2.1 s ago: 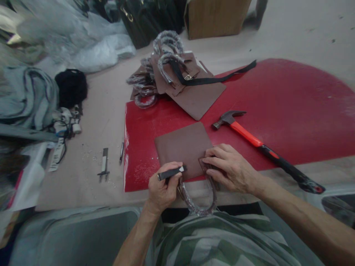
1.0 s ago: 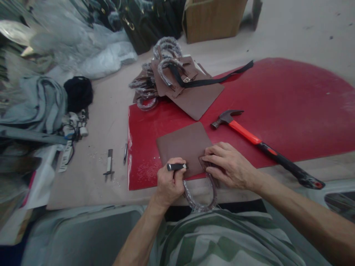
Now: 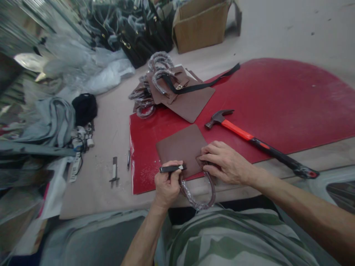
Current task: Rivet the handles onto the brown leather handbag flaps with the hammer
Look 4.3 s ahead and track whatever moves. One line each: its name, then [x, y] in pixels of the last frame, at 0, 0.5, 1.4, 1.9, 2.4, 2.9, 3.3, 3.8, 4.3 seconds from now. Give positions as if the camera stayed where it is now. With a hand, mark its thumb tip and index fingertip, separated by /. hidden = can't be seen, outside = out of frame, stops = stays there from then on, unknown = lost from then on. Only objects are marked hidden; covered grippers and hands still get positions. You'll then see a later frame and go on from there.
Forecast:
claw hammer with orange and black handle: [244, 135] [244, 135] [244, 135] [244, 135] [244, 135] [244, 135] [245, 137] [259, 138] [233, 177]
flat dark metal chisel: [172, 168] [165, 164] [171, 166] [173, 166] [176, 167] [178, 166] [178, 164] [180, 164] hidden
left hand: [178, 169]/[179, 165] [170, 165]/[168, 162] [176, 167]/[177, 164] [178, 167]/[180, 163] [180, 168]/[183, 165] [181, 168]/[184, 165] [181, 169]/[184, 166] stops
right hand: [204, 167]/[200, 162] [205, 166]/[200, 162] [204, 167]/[200, 161] [204, 167]/[200, 161] [204, 168]/[199, 162] [211, 157]/[207, 153] [250, 145]/[253, 144] [238, 157]/[250, 168] [236, 192]/[247, 202]

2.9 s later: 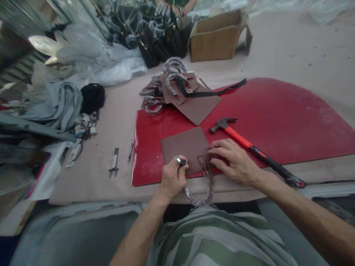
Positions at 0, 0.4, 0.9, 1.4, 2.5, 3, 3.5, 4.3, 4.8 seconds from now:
claw hammer with orange and black handle: [243, 141] [245, 145] [262, 142] [234, 175] [218, 144] [217, 144] [217, 145] [217, 144] [243, 139]
flat dark metal chisel: [181, 162] [183, 161] [185, 160] hidden [178, 167] [173, 164] [180, 164] [187, 159] [190, 157]
left hand: [184, 164]/[187, 161] [184, 166]/[187, 162] [185, 166]/[188, 163] [185, 166]/[188, 164] [183, 166]/[185, 162] [179, 164]/[181, 160] [185, 163]/[187, 159] [191, 162]/[193, 159] [191, 163]/[194, 162]
right hand: [214, 158]/[210, 154] [249, 151]/[252, 151] [244, 153]/[252, 165] [240, 182]/[248, 193] [209, 151]/[220, 148] [210, 151]/[221, 149] [210, 151]/[221, 148] [213, 149]/[221, 149] [236, 147]/[247, 155]

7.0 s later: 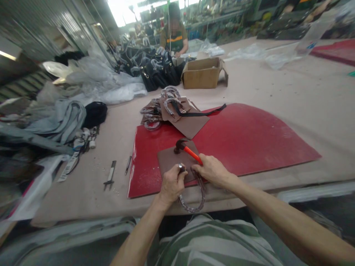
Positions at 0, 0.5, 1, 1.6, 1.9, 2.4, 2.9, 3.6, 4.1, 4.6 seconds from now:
claw hammer with orange and black handle: [198, 159] [198, 157] [200, 157] [199, 158] [199, 158] [199, 158] [199, 158] [199, 158] [220, 147] [219, 171]
flat dark metal chisel: [181, 168] [145, 165] [118, 163] [121, 174] stops
thin round metal punch: [128, 165] [128, 165] [128, 165] [128, 166] [131, 161] [165, 161] [175, 165] [178, 168] [181, 168] [182, 169]
right hand: [196, 164]/[200, 164] [195, 165]/[201, 164] [194, 163]/[201, 164] [194, 164]/[200, 164] [194, 164]/[200, 163] [194, 164]/[200, 165] [195, 164]/[200, 163] [195, 164]/[200, 163] [216, 154]/[224, 163] [223, 169]/[228, 178]

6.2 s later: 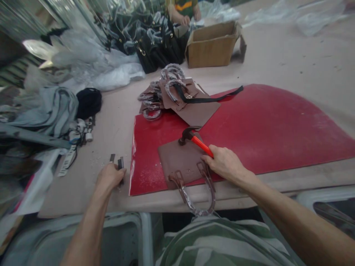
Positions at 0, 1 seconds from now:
flat dark metal chisel: [120, 166] [117, 175]
left hand: [125, 168]/[120, 171] [118, 172]/[117, 176]

